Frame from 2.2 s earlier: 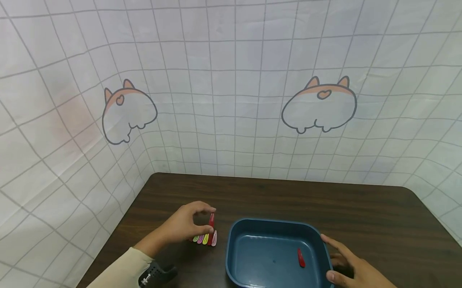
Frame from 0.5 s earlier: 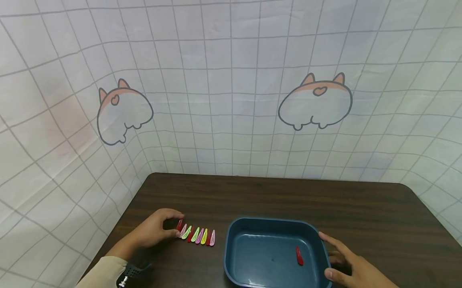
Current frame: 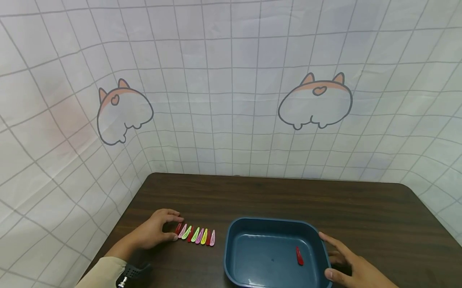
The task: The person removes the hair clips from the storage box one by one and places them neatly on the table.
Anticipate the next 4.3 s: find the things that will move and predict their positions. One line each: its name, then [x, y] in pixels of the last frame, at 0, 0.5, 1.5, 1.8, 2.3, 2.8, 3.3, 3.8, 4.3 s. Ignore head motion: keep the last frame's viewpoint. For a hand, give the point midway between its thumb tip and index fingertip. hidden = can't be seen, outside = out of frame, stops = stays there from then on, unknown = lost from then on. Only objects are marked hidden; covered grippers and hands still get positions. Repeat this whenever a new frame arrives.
left hand: [183, 224] [183, 224] [222, 217] [232, 218] [248, 224] [261, 231] [275, 238] [287, 242] [296, 247]

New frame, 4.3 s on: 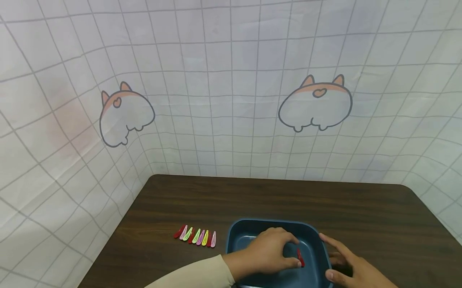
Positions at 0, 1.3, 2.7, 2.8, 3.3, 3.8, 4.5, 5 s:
red hair clip: [300, 258] [288, 261] [288, 254] [287, 253] [282, 245] [268, 232] [240, 226] [223, 222]
left hand: [297, 249] [288, 260] [288, 252] [288, 250] [283, 242] [269, 229] [242, 223] [224, 219]

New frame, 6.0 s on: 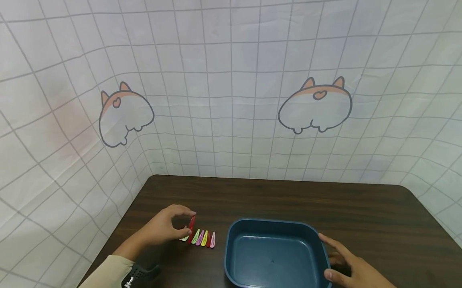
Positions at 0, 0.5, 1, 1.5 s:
red hair clip: [192, 223] [182, 226] [176, 228] [174, 230]
left hand: [195, 219] [186, 222] [180, 224] [179, 226]

